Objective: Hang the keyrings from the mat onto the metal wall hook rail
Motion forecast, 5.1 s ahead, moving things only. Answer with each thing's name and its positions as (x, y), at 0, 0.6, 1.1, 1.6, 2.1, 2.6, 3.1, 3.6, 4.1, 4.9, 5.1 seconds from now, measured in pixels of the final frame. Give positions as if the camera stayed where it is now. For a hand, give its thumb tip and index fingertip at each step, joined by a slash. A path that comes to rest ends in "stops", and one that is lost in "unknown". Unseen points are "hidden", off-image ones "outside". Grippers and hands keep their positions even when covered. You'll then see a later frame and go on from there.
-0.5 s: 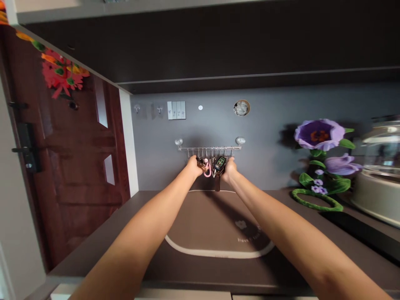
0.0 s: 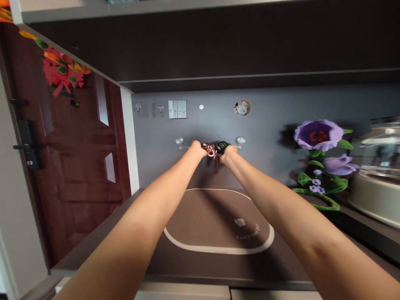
bunch of assorted keyrings: (214, 152) (207, 196) (211, 210) (197, 219) stops
small silver keys on ring: (186, 171) (186, 171) (186, 171) (186, 171) (186, 171) (186, 171) (186, 171) (186, 171) (175, 202) (175, 196) (176, 191)
left hand: (199, 141)/(204, 137) (192, 182)/(195, 181) (190, 195)/(189, 198) (187, 188)/(176, 207) (174, 190)/(168, 216) (178, 184)/(178, 197) (180, 178)/(179, 180) (177, 198)/(176, 197) (174, 204)/(173, 203) (172, 186)/(174, 189) (173, 182)/(174, 184)

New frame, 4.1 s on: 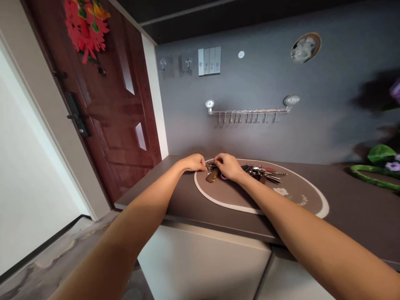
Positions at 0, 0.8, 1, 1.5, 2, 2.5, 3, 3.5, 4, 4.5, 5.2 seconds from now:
small silver keys on ring: (209, 167) (209, 161) (210, 156) (211, 149) (212, 149) (215, 150) (219, 149) (220, 132) (218, 128) (218, 132) (218, 133)
left hand: (206, 170)/(204, 169) (203, 153)/(205, 156) (205, 149)/(205, 152) (208, 142)/(207, 145) (206, 139)/(206, 142) (210, 148)/(209, 152) (215, 151)/(217, 153) (213, 152)/(215, 156) stops
right hand: (217, 161)/(214, 163) (217, 161)/(214, 162) (217, 160)/(214, 160) (214, 155)/(213, 154) (218, 151)/(216, 153) (222, 147)/(220, 150) (223, 146)/(222, 148) (224, 127)/(224, 126) (222, 123)/(221, 121) (221, 128)/(220, 126) (220, 137)/(219, 135)

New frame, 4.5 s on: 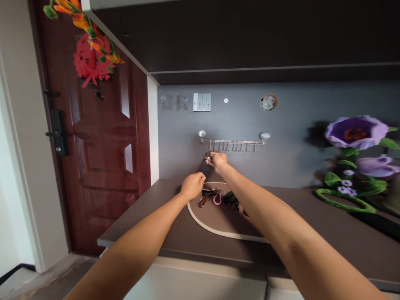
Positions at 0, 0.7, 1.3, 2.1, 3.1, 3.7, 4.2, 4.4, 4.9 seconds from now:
keyring with brown strap: (202, 201) (202, 201) (202, 201) (205, 201) (202, 199) (205, 196) (212, 189) (215, 185) (217, 184)
left hand: (204, 178)/(205, 181) (203, 178)/(204, 181) (205, 187)/(206, 187) (203, 181)/(203, 185) (202, 168)/(200, 173) (197, 165)/(197, 170) (197, 167)/(198, 173) (203, 171)/(202, 177) (208, 176)/(207, 181)
right hand: (211, 154)/(210, 153) (210, 163)/(209, 161) (216, 184)/(213, 182) (214, 186)/(211, 185) (205, 184)/(205, 185) (208, 180)/(207, 181) (214, 172)/(212, 173) (217, 170)/(215, 170) (219, 170)/(218, 170)

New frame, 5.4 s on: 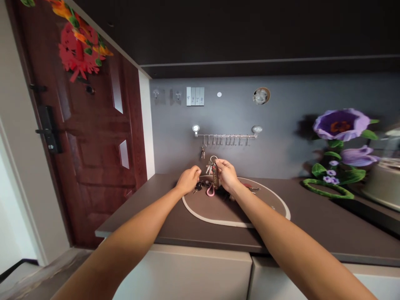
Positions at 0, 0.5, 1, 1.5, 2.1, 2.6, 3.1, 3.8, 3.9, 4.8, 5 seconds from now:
keyring with brown strap: (214, 171) (212, 157) (210, 154) (211, 157) stops
keyring with black-headed key: (199, 187) (199, 187) (199, 187) (199, 187) (199, 187) (199, 187) (199, 187) (201, 184) (202, 182) (203, 178) (204, 178)
left hand: (199, 171)/(201, 174) (200, 173)/(202, 176) (200, 173)/(201, 176) (199, 173)/(200, 176) (197, 172)/(199, 174) (200, 179)/(200, 181) (201, 184)/(198, 186) (203, 178)/(201, 180) (203, 177)/(202, 178) (204, 173)/(202, 173) (204, 172)/(203, 173)
right hand: (216, 160)/(216, 162) (213, 146)/(212, 146) (211, 144)/(212, 143) (211, 147)/(211, 148) (213, 153)/(213, 154) (212, 174)/(211, 172) (208, 181)/(205, 181) (208, 182)/(205, 183) (207, 182)/(204, 182) (205, 175)/(205, 176) (205, 174)/(206, 175)

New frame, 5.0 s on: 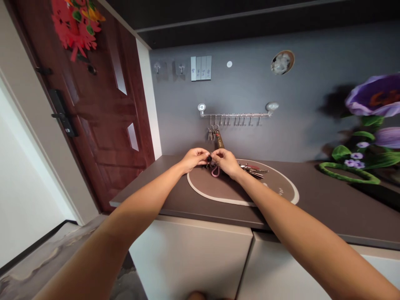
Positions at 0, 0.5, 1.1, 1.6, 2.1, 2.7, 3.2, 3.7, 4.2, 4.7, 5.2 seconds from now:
keyring with black-headed key: (209, 159) (213, 157) (221, 132) stops
left hand: (210, 153)/(209, 154) (209, 154)/(209, 156) (209, 157)/(210, 162) (209, 158)/(210, 163) (209, 158)/(209, 163) (206, 157)/(207, 161) (206, 160)/(207, 160) (208, 167)/(208, 164) (204, 166)/(207, 164) (203, 159)/(206, 161) (202, 151)/(205, 151)
right hand: (211, 155)/(212, 156) (216, 152)/(216, 154) (225, 130)/(225, 131) (224, 125)/(223, 124) (223, 129)/(223, 127) (226, 135)/(225, 134) (216, 154)/(216, 154) (214, 163)/(213, 162) (213, 164)/(212, 164) (212, 164)/(211, 164) (209, 160)/(208, 159)

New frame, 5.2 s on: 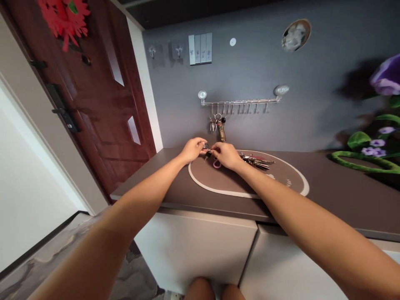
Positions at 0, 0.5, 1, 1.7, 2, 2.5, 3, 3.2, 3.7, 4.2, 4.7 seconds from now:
keyring with small dark key: (208, 152) (210, 150) (209, 149) (216, 147) (219, 143) (231, 125) (230, 118) (230, 117) (228, 122) stops
left hand: (203, 142)/(207, 143) (205, 141)/(208, 141) (204, 142)/(207, 142) (213, 150)/(214, 148) (214, 151)/(216, 153) (216, 155)/(219, 158) (217, 156)/(219, 159) (217, 156)/(219, 159) (216, 156)/(218, 158) (213, 155)/(216, 157) (217, 158)/(215, 160)
right hand: (212, 151)/(210, 150) (212, 150)/(211, 148) (213, 146)/(213, 148) (218, 140)/(219, 142) (221, 137)/(223, 140) (233, 121)/(233, 122) (233, 112)/(233, 111) (232, 112)/(231, 112) (232, 118)/(231, 118) (231, 121)/(231, 119) (232, 130)/(231, 127)

